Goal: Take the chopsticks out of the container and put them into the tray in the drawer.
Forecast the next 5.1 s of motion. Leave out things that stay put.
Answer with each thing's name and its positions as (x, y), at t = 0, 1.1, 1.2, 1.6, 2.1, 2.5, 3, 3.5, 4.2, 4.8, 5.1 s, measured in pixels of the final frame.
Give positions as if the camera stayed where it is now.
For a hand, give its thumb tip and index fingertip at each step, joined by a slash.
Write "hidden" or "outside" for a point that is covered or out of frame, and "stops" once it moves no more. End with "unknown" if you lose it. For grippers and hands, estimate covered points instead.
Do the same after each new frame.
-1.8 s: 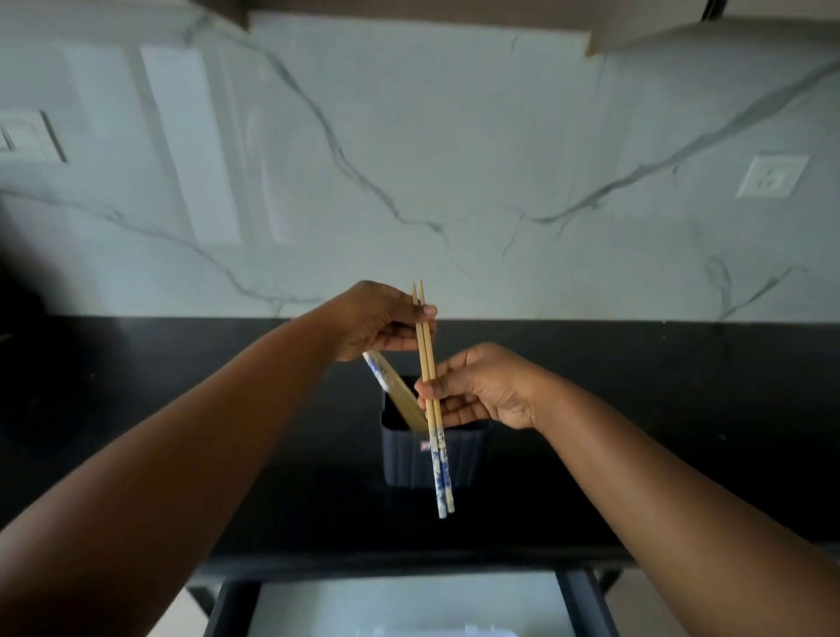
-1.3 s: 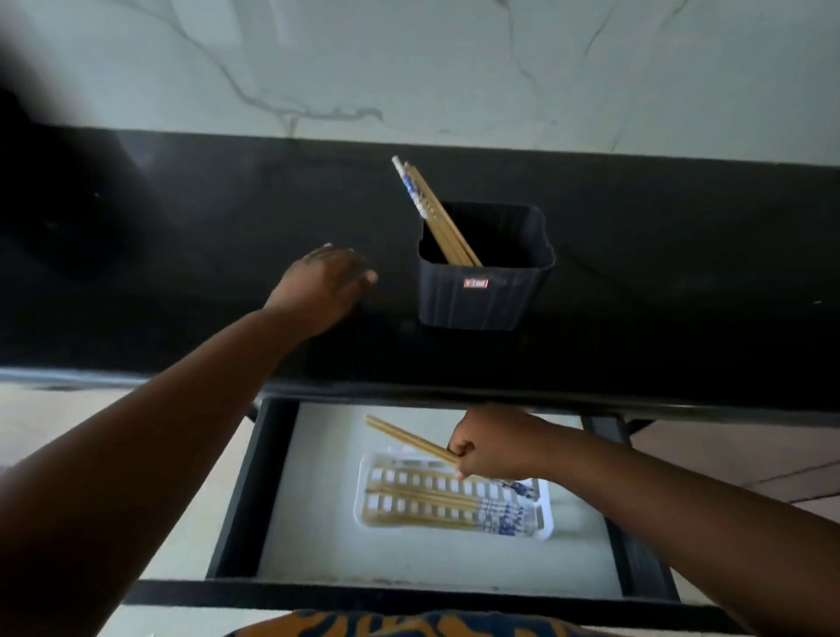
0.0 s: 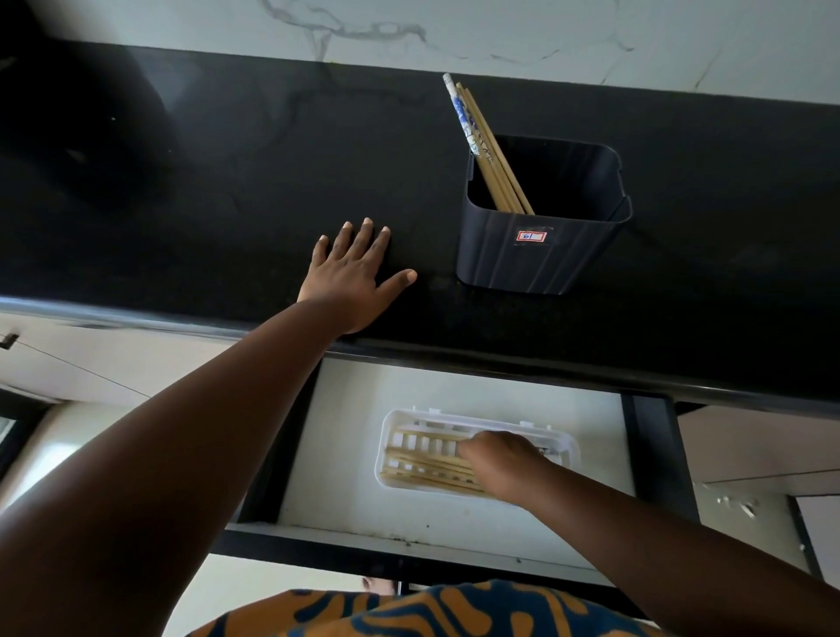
pair of wooden chopsticks with blue-white ends: (462, 465) (474, 484) (474, 484) hidden hidden hidden hidden hidden hidden hidden hidden
pair of wooden chopsticks with blue-white ends: hidden hidden hidden (507, 159) (506, 173) (518, 158) outside outside (632, 29) (475, 436) (474, 453)
left hand: (410, 270)/(383, 224) (411, 271)/(385, 223) (411, 271)/(384, 223) (409, 270)/(381, 223) (408, 272)/(378, 221) (409, 272)/(376, 221) outside outside outside (431, 278)/(391, 228) (429, 274)/(391, 224)
right hand: (496, 462)/(478, 463) (484, 428)/(464, 432) (473, 394)/(458, 392) (539, 163)/(535, 162) (511, 194)/(512, 197) (518, 175)/(522, 171) outside outside (579, 67)/(576, 63) (479, 441)/(479, 444) (490, 467)/(483, 473)

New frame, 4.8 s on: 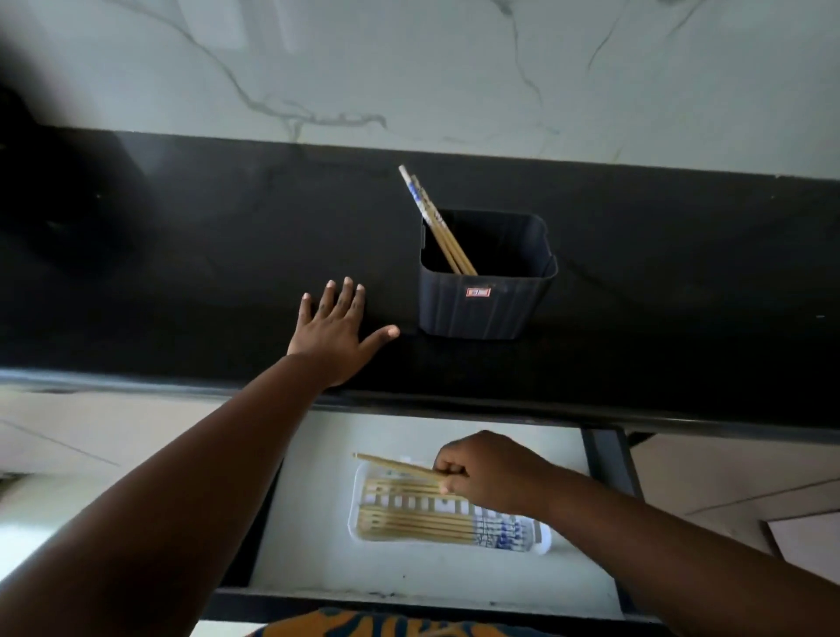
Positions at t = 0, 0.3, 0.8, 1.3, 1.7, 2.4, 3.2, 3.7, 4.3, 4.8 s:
pair of wooden chopsticks with blue-white ends: (440, 475) (444, 494) (439, 490) (442, 490) (436, 492) hidden hidden hidden hidden hidden
pair of wooden chopsticks with blue-white ends: (449, 236) (449, 236) (449, 236) (449, 236) (449, 236) (453, 242) (488, 176) (507, 45) (524, 74) (514, 108)
left hand: (394, 329)/(358, 285) (392, 326)/(358, 281) (395, 329)/(359, 281) (395, 329)/(359, 280) (390, 328)/(359, 280) (393, 326)/(354, 276) (394, 324)/(355, 275) (417, 132)/(424, 61) (471, 95)/(510, 86) outside/(533, 17)
right hand: (445, 481)/(446, 483) (461, 508)/(455, 515) (459, 507)/(443, 497) (470, 509)/(454, 501) (397, 333)/(369, 326) (452, 257)/(457, 253) (480, 183)/(478, 176) (498, 24)/(486, 27) (505, 30)/(498, 39) (498, 84)/(494, 77)

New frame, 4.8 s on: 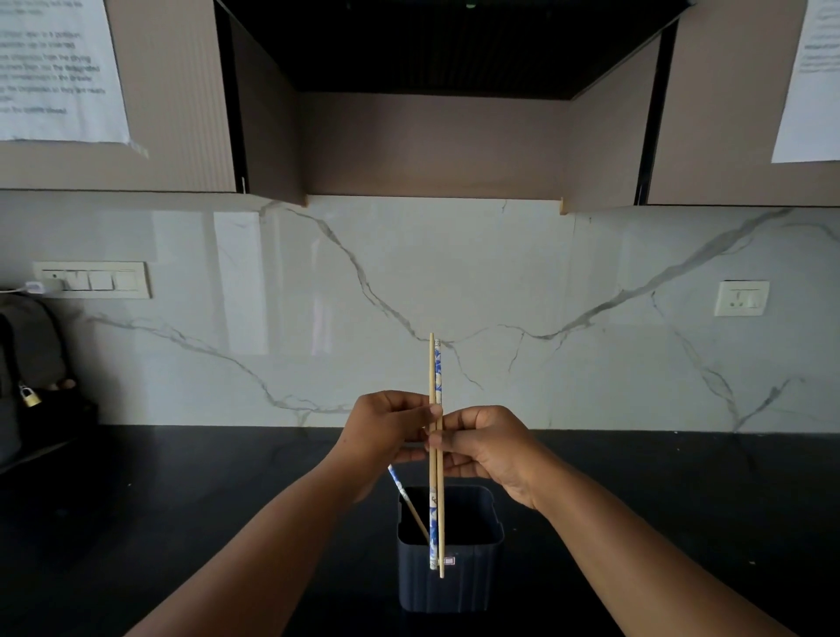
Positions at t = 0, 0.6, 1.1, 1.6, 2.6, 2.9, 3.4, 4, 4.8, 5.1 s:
pair of wooden chopsticks with blue-white ends: (436, 454) (453, 457) (456, 461) (445, 456) (433, 471) (404, 577) outside outside hidden hidden
left hand: (439, 407)/(441, 411) (454, 415)/(452, 415) (459, 413)/(464, 411) (442, 410)/(449, 411) (437, 433)/(438, 440) (369, 457)/(370, 490) (362, 604)/(326, 566) (362, 601)/(328, 561) stops
right hand: (428, 441)/(426, 435) (473, 452)/(455, 457) (465, 465)/(444, 467) (452, 437)/(455, 425) (423, 469)/(425, 462) (403, 595)/(407, 592) outside outside (421, 512)/(423, 515) (425, 530)/(434, 534)

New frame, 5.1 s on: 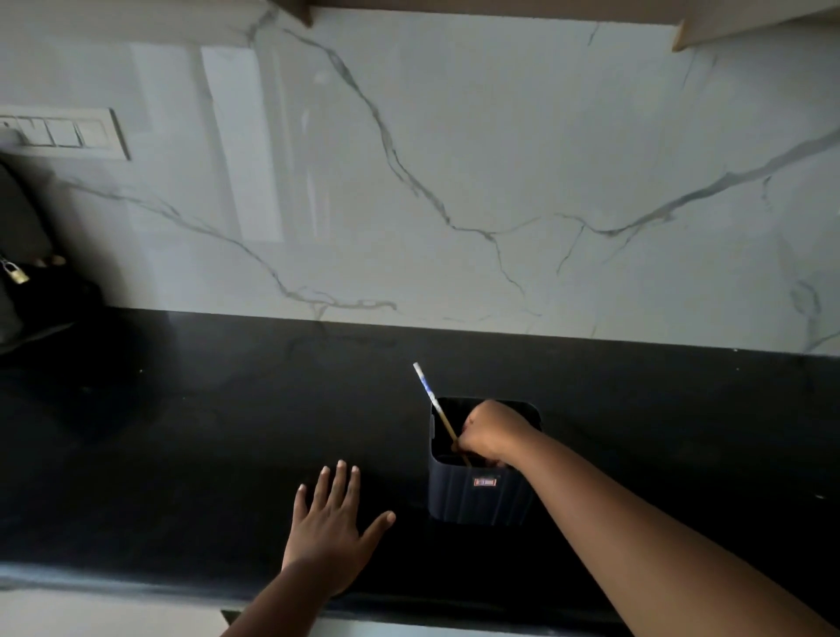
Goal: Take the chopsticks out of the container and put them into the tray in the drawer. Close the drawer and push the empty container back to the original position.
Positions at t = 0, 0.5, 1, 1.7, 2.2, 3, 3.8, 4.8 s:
single wooden chopstick with blue-white end: (445, 420) (476, 360) (473, 371) (467, 358) (447, 553) outside hidden hidden
left hand: (388, 510)/(349, 462) (389, 509)/(350, 462) (461, 301)/(468, 333) (473, 306)/(475, 309) (385, 408)/(389, 441) (402, 510)/(379, 465) outside outside
right hand: (460, 445)/(469, 448) (469, 367)/(472, 373) (472, 346)/(455, 329) (463, 372)/(461, 369) (459, 572)/(457, 568) outside outside outside

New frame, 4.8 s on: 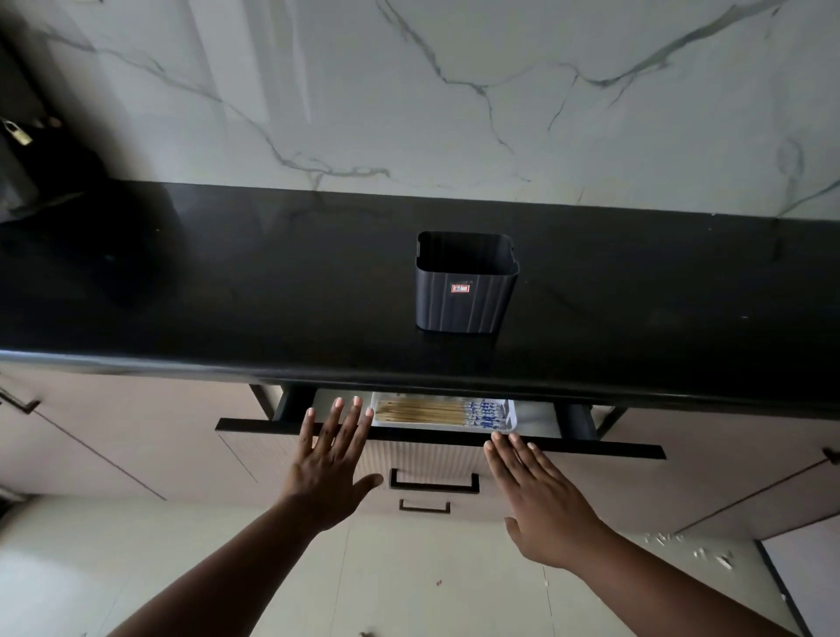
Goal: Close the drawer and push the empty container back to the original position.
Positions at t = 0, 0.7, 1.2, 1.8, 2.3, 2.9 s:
dark ribbed plastic container: (465, 282) (465, 282) (465, 282) (466, 226) (464, 230) (463, 221)
left hand: (381, 477)/(362, 418) (362, 402)/(366, 349) (385, 266)/(385, 261) (428, 181)/(448, 203) (430, 203)/(436, 205) (410, 51)/outside
right hand: (506, 516)/(493, 440) (512, 426)/(521, 371) (529, 283)/(536, 284) (505, 196)/(497, 204) (499, 206)/(495, 214) (496, 56)/(531, 57)

